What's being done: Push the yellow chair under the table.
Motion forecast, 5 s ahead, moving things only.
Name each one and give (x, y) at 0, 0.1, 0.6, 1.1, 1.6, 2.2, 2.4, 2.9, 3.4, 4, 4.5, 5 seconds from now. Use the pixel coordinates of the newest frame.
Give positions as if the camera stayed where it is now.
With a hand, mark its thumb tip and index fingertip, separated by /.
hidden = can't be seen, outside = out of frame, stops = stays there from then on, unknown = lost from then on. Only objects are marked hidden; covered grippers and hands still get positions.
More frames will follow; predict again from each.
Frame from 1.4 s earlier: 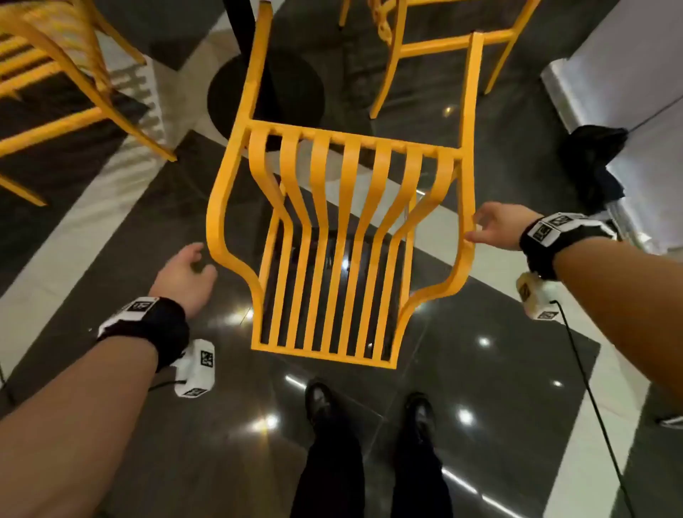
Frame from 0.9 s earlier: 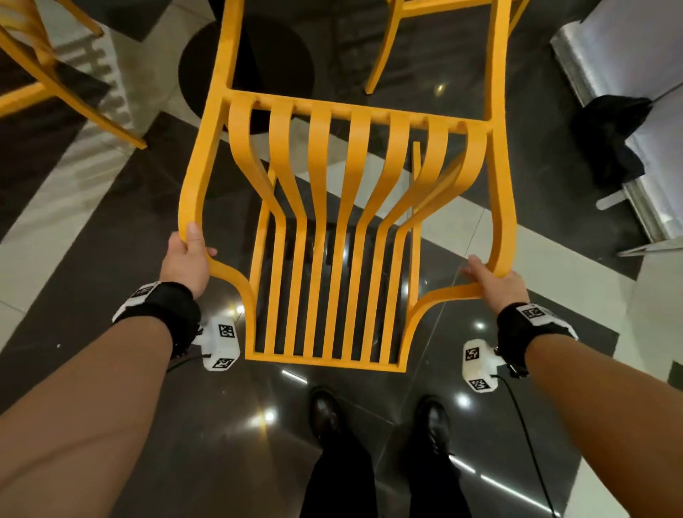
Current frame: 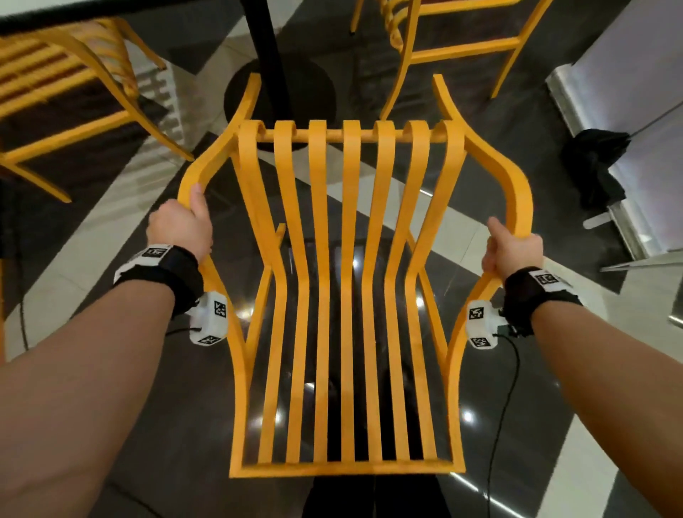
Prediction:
yellow slatted armchair: (348, 278) (351, 279) (356, 286) (362, 294) (390, 281) (382, 246) (364, 212) (302, 131) (239, 51) (222, 23) (274, 152) (274, 152)
left hand: (196, 179)/(195, 226) (189, 187)/(187, 222) (301, 386)/(281, 381) (287, 434)/(268, 409) (340, 415)/(324, 425) (324, 311)/(307, 345) (299, 308)/(276, 292) (217, 225)/(219, 216) (176, 124)/(181, 137) (160, 91)/(169, 105) unknown
right hand: (486, 227)/(490, 246) (488, 239)/(496, 251) (503, 182)/(507, 192) (518, 162)/(517, 172) (522, 454)/(509, 398) (557, 312)/(510, 268) (508, 254)/(508, 238) (443, 167)/(445, 160) (387, 92)/(390, 89) (369, 68)/(369, 57) unknown

